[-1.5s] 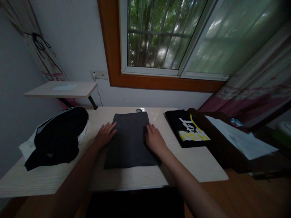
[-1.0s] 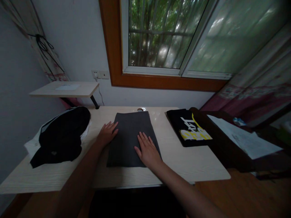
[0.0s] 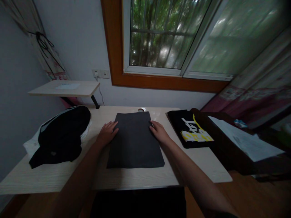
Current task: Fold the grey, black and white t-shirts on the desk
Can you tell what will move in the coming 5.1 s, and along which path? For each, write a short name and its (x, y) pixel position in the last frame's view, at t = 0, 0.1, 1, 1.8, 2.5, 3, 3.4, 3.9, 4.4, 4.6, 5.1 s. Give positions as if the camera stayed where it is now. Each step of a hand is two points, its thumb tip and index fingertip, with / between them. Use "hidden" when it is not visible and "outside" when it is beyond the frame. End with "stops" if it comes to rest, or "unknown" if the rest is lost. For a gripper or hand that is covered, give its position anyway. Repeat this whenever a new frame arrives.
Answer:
left hand: (117, 129)/(117, 122) (117, 128)/(117, 122) (118, 117)/(114, 111) (117, 118)/(116, 114) (118, 118)/(121, 117) (137, 124)/(137, 117) (127, 119)/(125, 114) (126, 119)/(125, 114) (125, 119)/(124, 114) (125, 120)/(124, 114) (136, 131)/(137, 123)
right hand: (151, 127)/(150, 121) (149, 124)/(149, 119) (150, 119)/(147, 118) (153, 118)/(151, 115) (154, 120)/(151, 117) (149, 121)/(147, 117) (150, 122)/(148, 118) (134, 118)/(134, 112) (136, 121)/(140, 115) (140, 120)/(145, 115) (142, 120)/(146, 115)

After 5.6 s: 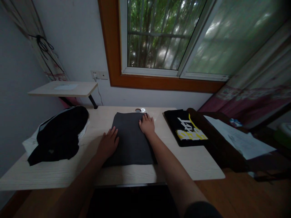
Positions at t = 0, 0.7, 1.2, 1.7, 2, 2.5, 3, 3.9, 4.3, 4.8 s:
grey t-shirt: (131, 139) (131, 139) (131, 139) (131, 139) (131, 139) (131, 139) (128, 105) (128, 135) (130, 137) (131, 131)
left hand: (119, 138)/(120, 130) (118, 139)/(118, 131) (114, 135)/(113, 126) (114, 128)/(111, 122) (118, 126)/(111, 120) (117, 127)/(111, 118) (113, 116)/(101, 101) (112, 130)/(106, 121) (114, 132)/(111, 124) (113, 124)/(109, 117)
right hand: (141, 120)/(143, 116) (140, 137)/(143, 129) (151, 134)/(151, 129) (148, 130)/(150, 124) (146, 128)/(150, 122) (148, 129)/(150, 120) (150, 118)/(154, 105) (145, 131)/(148, 120) (149, 136)/(149, 124) (148, 124)/(151, 116)

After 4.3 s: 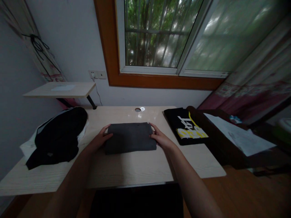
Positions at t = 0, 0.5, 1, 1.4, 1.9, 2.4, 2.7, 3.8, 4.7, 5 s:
grey t-shirt: (130, 137) (130, 132) stops
left hand: (113, 133)/(110, 125) (112, 125)/(108, 118) (112, 124)/(114, 116) (126, 129)/(126, 123) (108, 130)/(109, 125) (102, 128)/(104, 124) stops
right hand: (149, 136)/(149, 123) (148, 124)/(150, 116) (146, 122)/(146, 114) (131, 128)/(131, 122) (146, 126)/(146, 121) (155, 124)/(153, 121) (154, 124)/(151, 122) (152, 125)/(149, 125) stops

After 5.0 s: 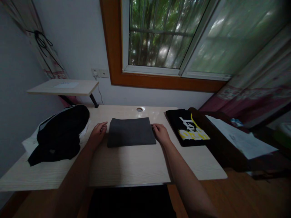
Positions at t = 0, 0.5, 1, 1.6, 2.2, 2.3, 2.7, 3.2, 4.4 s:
left hand: (106, 127)/(108, 123) (109, 128)/(113, 125) (110, 129)/(114, 126) (108, 127)/(113, 123) (108, 126)/(111, 122) (110, 125)/(113, 121) (128, 129)/(129, 122) (120, 125)/(120, 121) (113, 129)/(118, 126)
right hand: (154, 126)/(151, 126) (153, 126)/(151, 121) (151, 129)/(146, 127) (153, 127)/(148, 122) (155, 125)/(150, 122) (152, 125)/(148, 121) (129, 128)/(129, 120) (139, 124)/(140, 118) (147, 135)/(145, 133)

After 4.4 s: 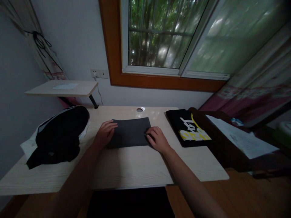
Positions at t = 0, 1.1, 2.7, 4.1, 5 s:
grey t-shirt: (130, 133) (128, 131) (130, 141) (151, 133) (188, 124)
left hand: (113, 130)/(118, 127) (105, 134)/(109, 125) (121, 121)/(111, 117) (128, 127)/(126, 120) (129, 128)/(130, 124)
right hand: (148, 136)/(146, 133) (145, 148)/(143, 147) (144, 143)/(149, 149) (156, 125)/(157, 119) (190, 115)/(189, 114)

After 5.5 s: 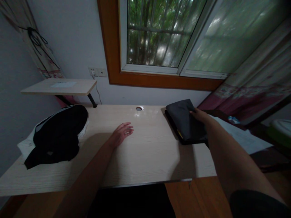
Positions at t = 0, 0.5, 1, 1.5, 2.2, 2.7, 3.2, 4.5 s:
black t-shirt with pale stripe: (57, 136) (57, 136) (57, 136) (57, 136) (57, 136) (57, 136) (58, 134) (131, 130)
left hand: (129, 127)/(130, 124) (130, 127)/(130, 124) (130, 127)/(131, 125) (130, 127)/(131, 125) (128, 126)/(129, 124) (104, 126)/(105, 122) (69, 134)/(60, 129) (145, 149)/(147, 145)

